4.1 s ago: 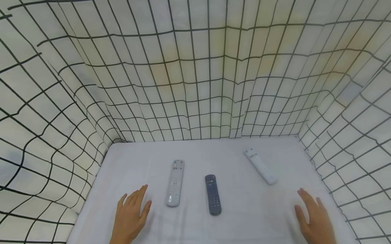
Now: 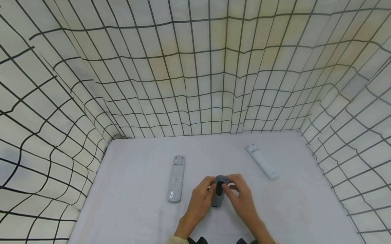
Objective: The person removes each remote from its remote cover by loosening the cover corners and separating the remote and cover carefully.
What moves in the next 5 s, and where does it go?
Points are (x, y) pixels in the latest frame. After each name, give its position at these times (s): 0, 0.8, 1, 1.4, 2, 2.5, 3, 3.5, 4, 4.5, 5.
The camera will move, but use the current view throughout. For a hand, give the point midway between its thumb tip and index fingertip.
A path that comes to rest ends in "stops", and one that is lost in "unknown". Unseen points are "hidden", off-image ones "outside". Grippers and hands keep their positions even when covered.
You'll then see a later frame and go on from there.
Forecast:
black remote control: (219, 191) (218, 193) (218, 194) (219, 195) (220, 197) (221, 197) (219, 201) (221, 205) (219, 203) (215, 196) (216, 195)
translucent silicone remote cover: (218, 193) (217, 194) (218, 194) (219, 195) (220, 198) (220, 199) (219, 203) (220, 209) (218, 206) (213, 193) (214, 192)
left hand: (210, 181) (214, 183) (215, 184) (216, 186) (216, 187) (217, 187) (215, 190) (216, 195) (214, 194) (212, 188) (211, 189)
right hand: (215, 181) (217, 176) (217, 176) (218, 178) (220, 178) (224, 180) (223, 182) (220, 185) (221, 184) (220, 184) (221, 188)

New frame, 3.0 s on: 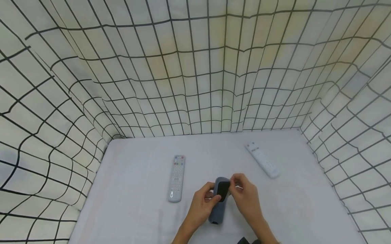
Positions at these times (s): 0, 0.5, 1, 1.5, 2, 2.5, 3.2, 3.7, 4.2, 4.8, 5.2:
black remote control: (219, 201) (221, 205) (219, 203) (215, 196) (216, 195) (217, 195) (220, 203) (224, 202) (220, 194) (224, 187) (226, 187)
translucent silicone remote cover: (219, 203) (220, 209) (218, 206) (213, 193) (214, 191) (215, 192) (215, 200) (217, 198) (214, 194) (219, 187) (222, 189)
left hand: (215, 190) (216, 195) (214, 194) (212, 187) (211, 189) (212, 190) (217, 199) (218, 197) (215, 191) (219, 184) (216, 182)
right hand: (223, 181) (220, 184) (222, 184) (220, 183) (221, 187) (224, 186) (221, 189) (221, 191) (225, 182) (221, 180) (221, 181)

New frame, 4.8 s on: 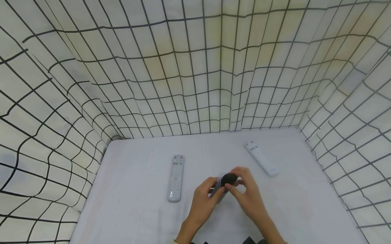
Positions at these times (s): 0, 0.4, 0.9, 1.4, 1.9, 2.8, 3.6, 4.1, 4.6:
black remote control: (223, 186) (225, 186) (225, 187) (223, 187) (222, 188) (220, 193) (224, 195) (224, 199) (220, 190)
translucent silicone remote cover: (218, 186) (221, 187) (219, 184) (218, 180) (219, 179) (218, 182) (225, 182) (227, 184) (225, 181)
left hand: (218, 183) (215, 181) (209, 180) (204, 180) (203, 176) (208, 180) (215, 191) (216, 196) (212, 190)
right hand: (219, 179) (220, 180) (219, 186) (219, 192) (216, 196) (216, 185) (223, 181) (226, 180) (219, 184)

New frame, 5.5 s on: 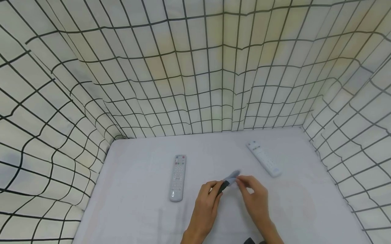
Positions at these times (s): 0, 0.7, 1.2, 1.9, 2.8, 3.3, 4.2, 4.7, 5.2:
black remote control: (223, 186) (225, 190) (222, 194) (219, 196) (220, 195) (218, 198) (223, 198) (218, 199) (213, 201)
translucent silicone remote cover: (232, 178) (238, 181) (238, 184) (237, 187) (233, 188) (233, 193) (238, 187) stops
left hand: (215, 187) (217, 191) (214, 194) (209, 193) (211, 196) (211, 198) (214, 197) (209, 197) (205, 198)
right hand: (229, 180) (238, 176) (236, 179) (234, 180) (231, 177) (229, 191) (233, 178) (231, 176) (231, 174)

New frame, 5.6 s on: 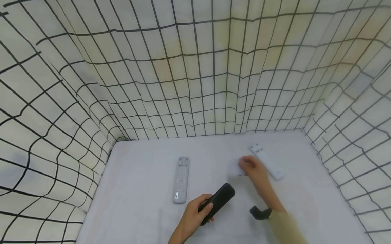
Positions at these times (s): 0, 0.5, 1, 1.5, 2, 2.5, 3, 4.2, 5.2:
black remote control: (216, 203) (216, 206) (213, 203) (212, 200) (209, 190) (211, 184) (219, 181) (226, 182) (227, 181)
translucent silicone remote cover: (237, 167) (225, 148) stops
left hand: (208, 200) (207, 203) (205, 199) (204, 197) (202, 189) (202, 182) (211, 182) (213, 180) (215, 178)
right hand: (231, 161) (221, 144) (221, 142) (223, 145) (225, 151) (218, 165) (215, 175) (223, 172) (224, 172)

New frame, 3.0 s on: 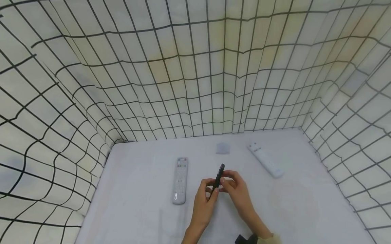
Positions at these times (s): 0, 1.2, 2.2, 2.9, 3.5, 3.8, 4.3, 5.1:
black remote control: (218, 181) (224, 182) stops
left hand: (210, 183) (212, 180) (214, 178) (179, 186) (167, 189) (167, 191) (171, 187) (175, 178)
right hand: (213, 175) (221, 172) (223, 172) (209, 175) (175, 195) (174, 197) (179, 191) (182, 181)

